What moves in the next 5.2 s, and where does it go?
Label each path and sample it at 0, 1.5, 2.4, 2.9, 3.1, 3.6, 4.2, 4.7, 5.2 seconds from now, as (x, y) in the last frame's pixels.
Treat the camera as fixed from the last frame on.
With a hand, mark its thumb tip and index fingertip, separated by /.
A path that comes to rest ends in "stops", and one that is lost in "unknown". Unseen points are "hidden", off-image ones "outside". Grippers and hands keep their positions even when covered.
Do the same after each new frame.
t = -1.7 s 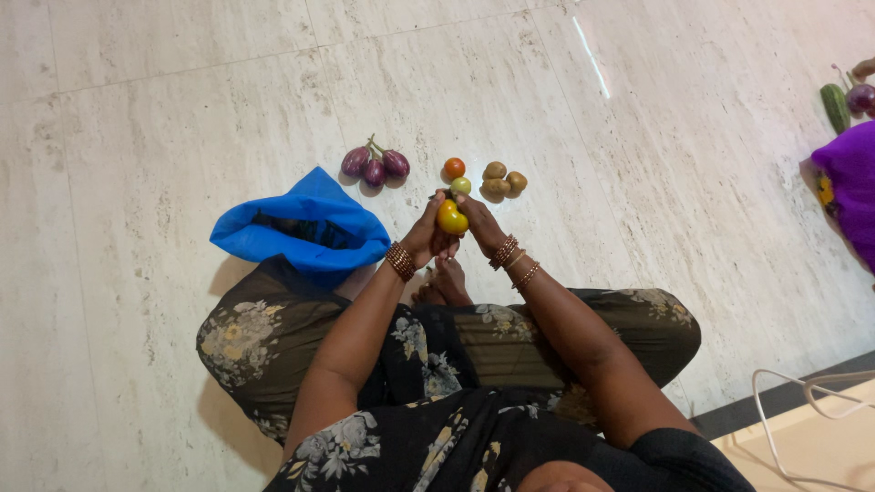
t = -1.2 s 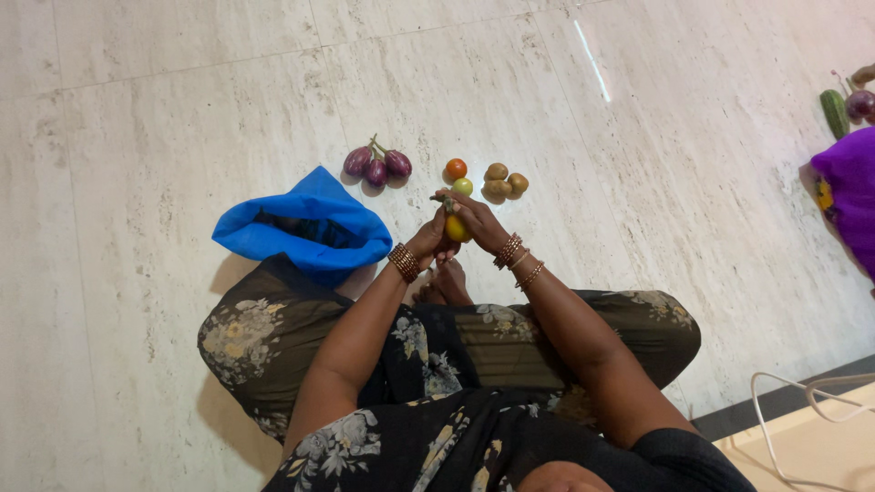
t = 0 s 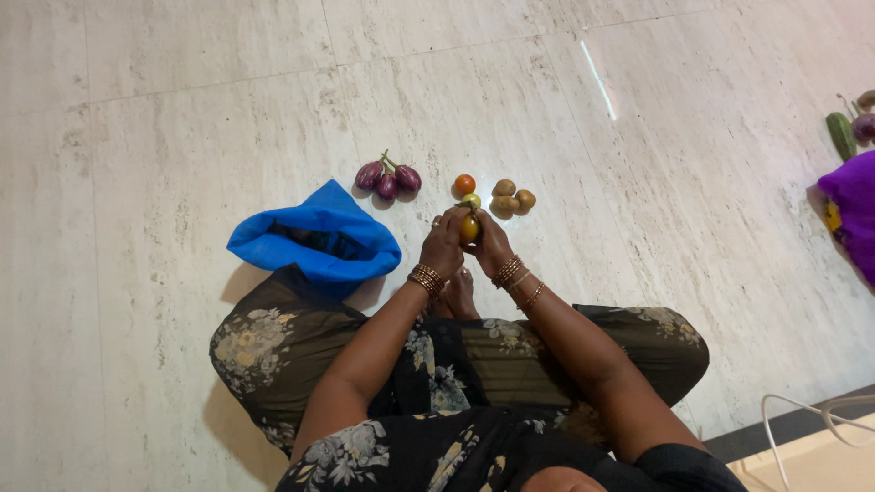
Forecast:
yellow-orange tomato: (469, 228) (448, 220) (434, 226) (436, 229) (439, 229) (446, 230) stops
green plaid cloth: (466, 206) (461, 235) (456, 221) (437, 216) (433, 225) (434, 221) (436, 216) (443, 210) (447, 213)
left hand: (459, 240)/(469, 206) (456, 231)/(441, 204) (448, 230)/(430, 211) (455, 224)/(434, 204) (445, 229)/(419, 193) (451, 240)/(441, 203) (449, 235)/(434, 218) (453, 235)/(437, 214) (459, 242)/(443, 222)
right hand: (482, 211)/(466, 214) (469, 218)/(454, 222) (462, 211)/(451, 210) (448, 222)/(438, 210) (436, 237)/(428, 215) (457, 219)/(434, 217) (433, 242)/(430, 219) (457, 215)/(440, 208) (465, 214)/(448, 212)

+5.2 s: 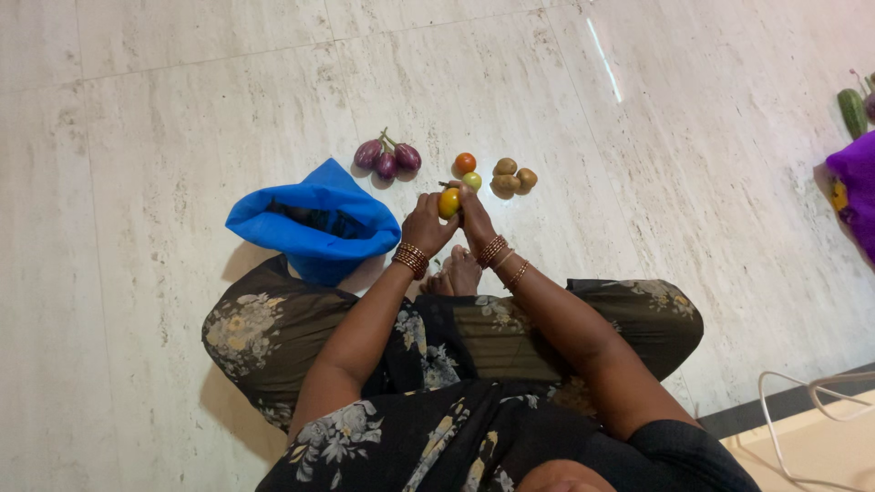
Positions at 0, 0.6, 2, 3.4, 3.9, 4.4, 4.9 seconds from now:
yellow-orange tomato: (448, 204) (441, 210) (444, 219) (456, 179) (468, 176) stops
green plaid cloth: (448, 186) hidden hidden hidden (498, 147) (492, 227) (475, 231)
blue fabric bag: (314, 220) (314, 220) (314, 220) (314, 220) (337, 225) stops
left hand: (460, 216)/(444, 195) (455, 209)/(446, 193) (448, 230)/(444, 186) (469, 254)/(460, 230) (365, 203)/(357, 208) (368, 226)/(360, 223) (359, 241)/(342, 233)
right hand: (467, 187)/(449, 185) (444, 199)/(437, 185) (446, 219)/(438, 207) (464, 174)/(457, 161) (516, 127)/(504, 137) (508, 206)/(495, 211) (487, 209)/(475, 216)

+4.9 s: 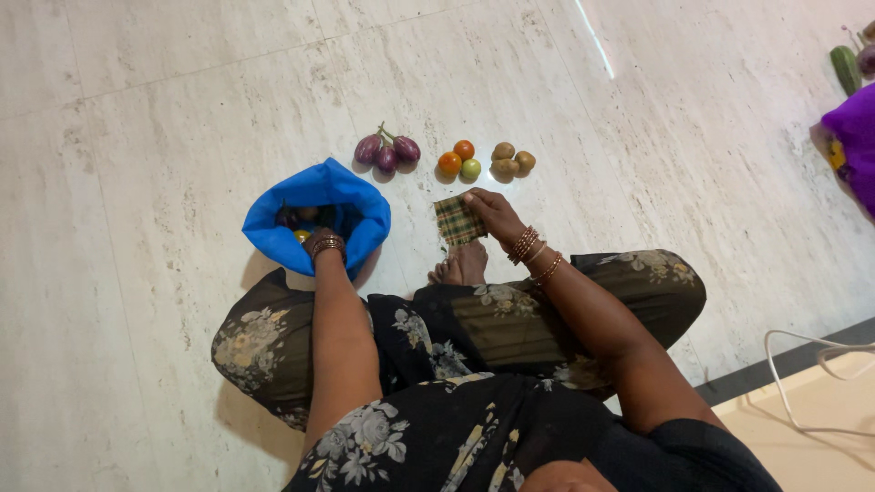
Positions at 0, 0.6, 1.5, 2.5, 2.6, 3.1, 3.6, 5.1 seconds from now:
green plaid cloth: (458, 219) (463, 206) (446, 211) hidden hidden hidden hidden (436, 180)
brown potato: hidden (329, 204) hidden hidden hidden (468, 201) (453, 194) (450, 199)
left hand: (346, 236)/(329, 229) (349, 208)/(318, 208) (447, 185)/(458, 181) (455, 179)/(481, 182) (466, 177)/(491, 189) (456, 173)/(476, 183) (438, 177)/(471, 186) (431, 179)/(457, 209)
right hand: (467, 196)/(457, 204) (475, 186)/(465, 189) (442, 218)/(435, 190) (463, 197)/(457, 186) (469, 197)/(460, 192) (472, 203)/(471, 191) (457, 200)/(453, 175) (454, 177)/(435, 176)

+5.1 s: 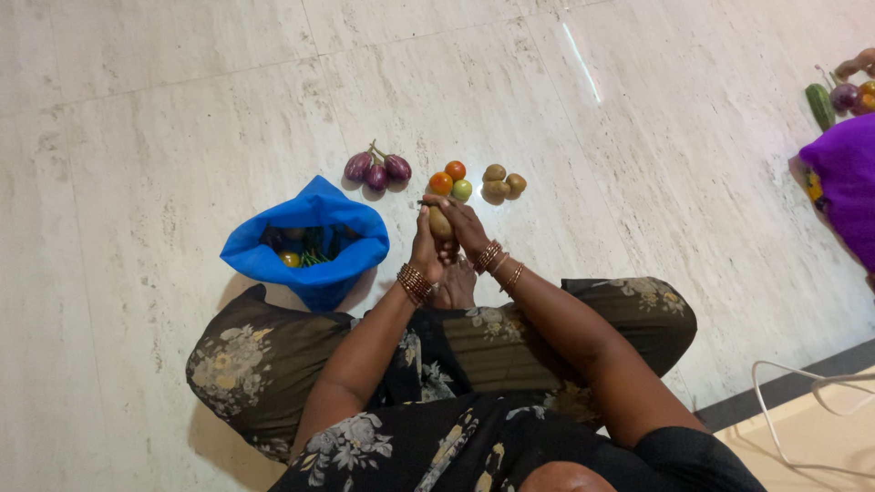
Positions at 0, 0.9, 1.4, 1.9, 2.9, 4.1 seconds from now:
green plaid cloth: (427, 204) (429, 209) hidden hidden (447, 203) hidden
left hand: (422, 202)/(447, 232) (414, 207)/(447, 208) (432, 207)/(454, 233) (423, 203)/(451, 203) (445, 211)/(442, 199) (452, 215)/(435, 190)
right hand: (445, 201)/(425, 199) (437, 228)/(431, 204) (451, 211)/(435, 198) (435, 235)/(430, 205) (447, 222)/(445, 188) (452, 215)/(449, 187)

